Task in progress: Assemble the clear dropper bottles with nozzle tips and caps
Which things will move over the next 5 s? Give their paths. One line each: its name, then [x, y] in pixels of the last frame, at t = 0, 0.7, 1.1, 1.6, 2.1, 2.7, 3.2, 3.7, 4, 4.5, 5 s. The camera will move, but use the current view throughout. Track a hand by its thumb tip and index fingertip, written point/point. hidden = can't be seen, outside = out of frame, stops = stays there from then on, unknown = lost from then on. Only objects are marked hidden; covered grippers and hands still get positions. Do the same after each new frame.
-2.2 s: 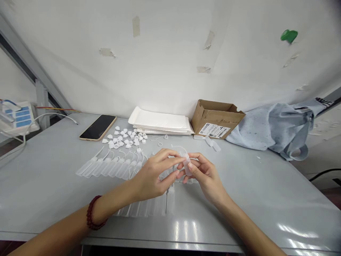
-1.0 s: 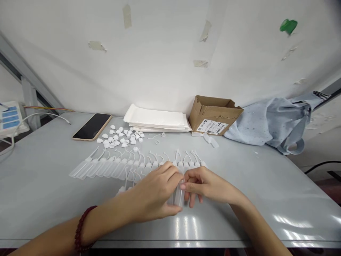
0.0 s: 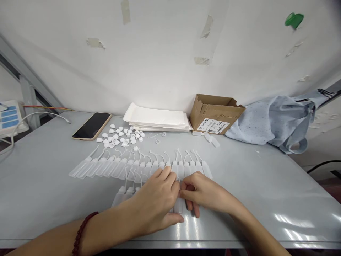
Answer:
clear dropper bottle: [215, 142] [215, 142] [215, 142] [215, 142] [214, 142] [214, 140] [198, 151] [180, 162] [172, 176] [173, 176] [177, 172]
clear ring with tethered cap: [157, 141] [157, 141] [157, 141] [157, 141] [157, 142] [157, 139] [160, 140] [175, 156] [177, 158] [177, 157] [182, 158]
left hand: [184, 220]/[174, 196] [181, 217]/[170, 197] [182, 211]/[169, 195] [151, 142]/[153, 146] [147, 148]/[159, 145] [153, 141]/[158, 142] [160, 143]/[160, 141] [174, 159]/[176, 161] [175, 161]/[179, 163] [174, 162]/[181, 165] [174, 166]/[183, 165]
right hand: [178, 193]/[189, 204] [176, 194]/[187, 204] [176, 195]/[188, 204] [206, 143]/[205, 152] [211, 143]/[209, 136] [217, 144]/[215, 138] [202, 147]/[201, 145] [186, 163]/[184, 156] [181, 174]/[172, 161] [179, 176]/[176, 158] [181, 174]/[181, 161]

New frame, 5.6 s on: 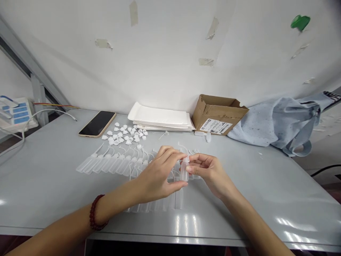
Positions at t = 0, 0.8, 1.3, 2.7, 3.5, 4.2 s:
clear dropper bottle: [184, 170] [186, 197] stops
clear ring with tethered cap: [187, 157] [189, 180] [188, 182] stops
clear ring with tethered cap: [165, 134] [165, 134] [165, 134] [165, 134] [165, 134] [166, 142]
left hand: [185, 183]/[189, 160] [188, 210]/[188, 189] [189, 212]/[184, 192] [188, 210]/[183, 181] [157, 142]/[160, 144] [161, 144]/[161, 149]
right hand: [186, 168]/[186, 163] [191, 192]/[192, 198] [193, 193]/[193, 200] [192, 191]/[194, 197] [211, 144]/[206, 136] [215, 144]/[205, 137]

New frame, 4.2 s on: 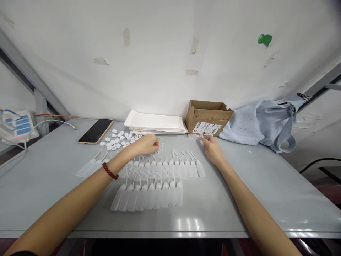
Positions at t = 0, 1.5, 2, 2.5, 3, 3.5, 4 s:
clear dropper bottle: [202, 142] [176, 155] [175, 155] [174, 159] [174, 160] [181, 162] [190, 191]
clear ring with tethered cap: [159, 145] [166, 153] [168, 153] [170, 153] [172, 154] [182, 148] [190, 178]
left hand: [155, 147]/[156, 152] [167, 154]/[170, 155] [168, 154]/[170, 155] [171, 157]/[174, 157] [171, 159]/[175, 157] [183, 174]/[185, 157] [189, 205]/[192, 186]
right hand: [207, 145]/[198, 139] [179, 158]/[177, 155] [179, 159]/[176, 154] [177, 164]/[174, 150] [175, 164]/[172, 155] [177, 163]/[183, 158] [194, 185]/[194, 191]

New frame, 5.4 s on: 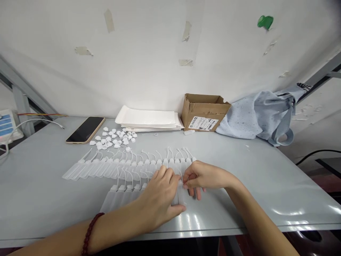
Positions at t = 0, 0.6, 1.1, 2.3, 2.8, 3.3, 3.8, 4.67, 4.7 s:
clear dropper bottle: [189, 132] [189, 132] [189, 132] [174, 142] [161, 157] [166, 150] [167, 153] [164, 159] [164, 158]
clear ring with tethered cap: [156, 134] [156, 134] [153, 134] [160, 138] [158, 152] [166, 147] [161, 141] [157, 144] [158, 146]
left hand: [183, 207]/[178, 189] [180, 198]/[175, 172] [153, 138]/[151, 137] [159, 138]/[159, 141] [153, 155]/[158, 155] [156, 164]/[165, 152] [157, 163]/[162, 159] [167, 172]/[163, 151] [166, 171]/[162, 152]
right hand: [186, 188]/[188, 193] [188, 178]/[192, 184] [195, 135]/[189, 132] [173, 145]/[181, 146] [162, 161]/[165, 154] [168, 154]/[166, 144] [170, 151]/[171, 146] [166, 155]/[166, 152] [166, 155]/[167, 151]

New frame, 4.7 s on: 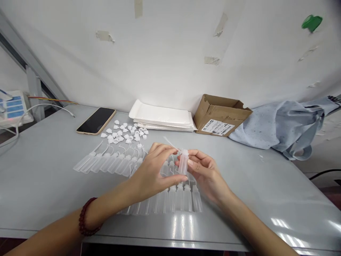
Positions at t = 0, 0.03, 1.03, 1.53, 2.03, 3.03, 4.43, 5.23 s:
clear dropper bottle: [183, 163] [184, 162] [180, 165] [187, 163] [189, 163] [184, 171] [183, 175] [183, 169]
clear ring with tethered cap: [175, 146] [176, 147] [178, 149] [183, 145] [182, 145] [175, 155] [180, 167] [177, 162]
white nozzle tip: [140, 146] [140, 146] [140, 146] [140, 146] [140, 146] [175, 165] [175, 172] [173, 166]
left hand: [185, 177]/[182, 154] [185, 177]/[182, 155] [182, 172]/[186, 157] [172, 160]/[171, 143] [142, 146]/[141, 149] [178, 168]/[177, 169] [178, 176]/[178, 182] [175, 168]/[173, 177]
right hand: [188, 160]/[186, 155] [188, 160]/[187, 155] [184, 167]/[187, 159] [188, 157]/[179, 159] [189, 156]/[183, 161] [180, 173]/[176, 164] [181, 171]/[192, 177] [182, 169]/[178, 178]

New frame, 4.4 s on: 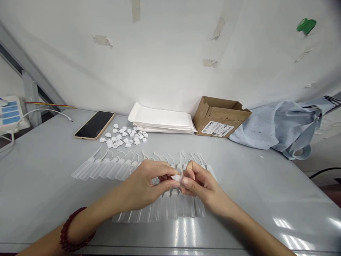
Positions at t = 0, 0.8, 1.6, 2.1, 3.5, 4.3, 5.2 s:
clear dropper bottle: [184, 180] [185, 174] [187, 171] [186, 170] [209, 146] stops
clear dropper bottle: [212, 172] hidden hidden hidden [213, 172] [183, 171] [189, 174]
clear ring with tethered cap: [182, 171] [178, 166] [173, 156] [174, 154] [206, 137] stops
white nozzle tip: [176, 178] [174, 171] [174, 167] [173, 166] [203, 142] stops
white nozzle tip: hidden hidden hidden hidden [147, 138] [178, 164] [180, 171]
left hand: [179, 181]/[180, 188] [177, 173]/[174, 182] [177, 169]/[175, 171] [174, 167]/[176, 167] [147, 140]/[150, 138] [179, 166]/[180, 163] [180, 172]/[185, 170]
right hand: [182, 176]/[194, 181] [183, 174]/[180, 182] [186, 177]/[182, 165] [183, 172]/[178, 165] [211, 165]/[213, 169] [184, 174]/[179, 168] [181, 178]/[186, 171]

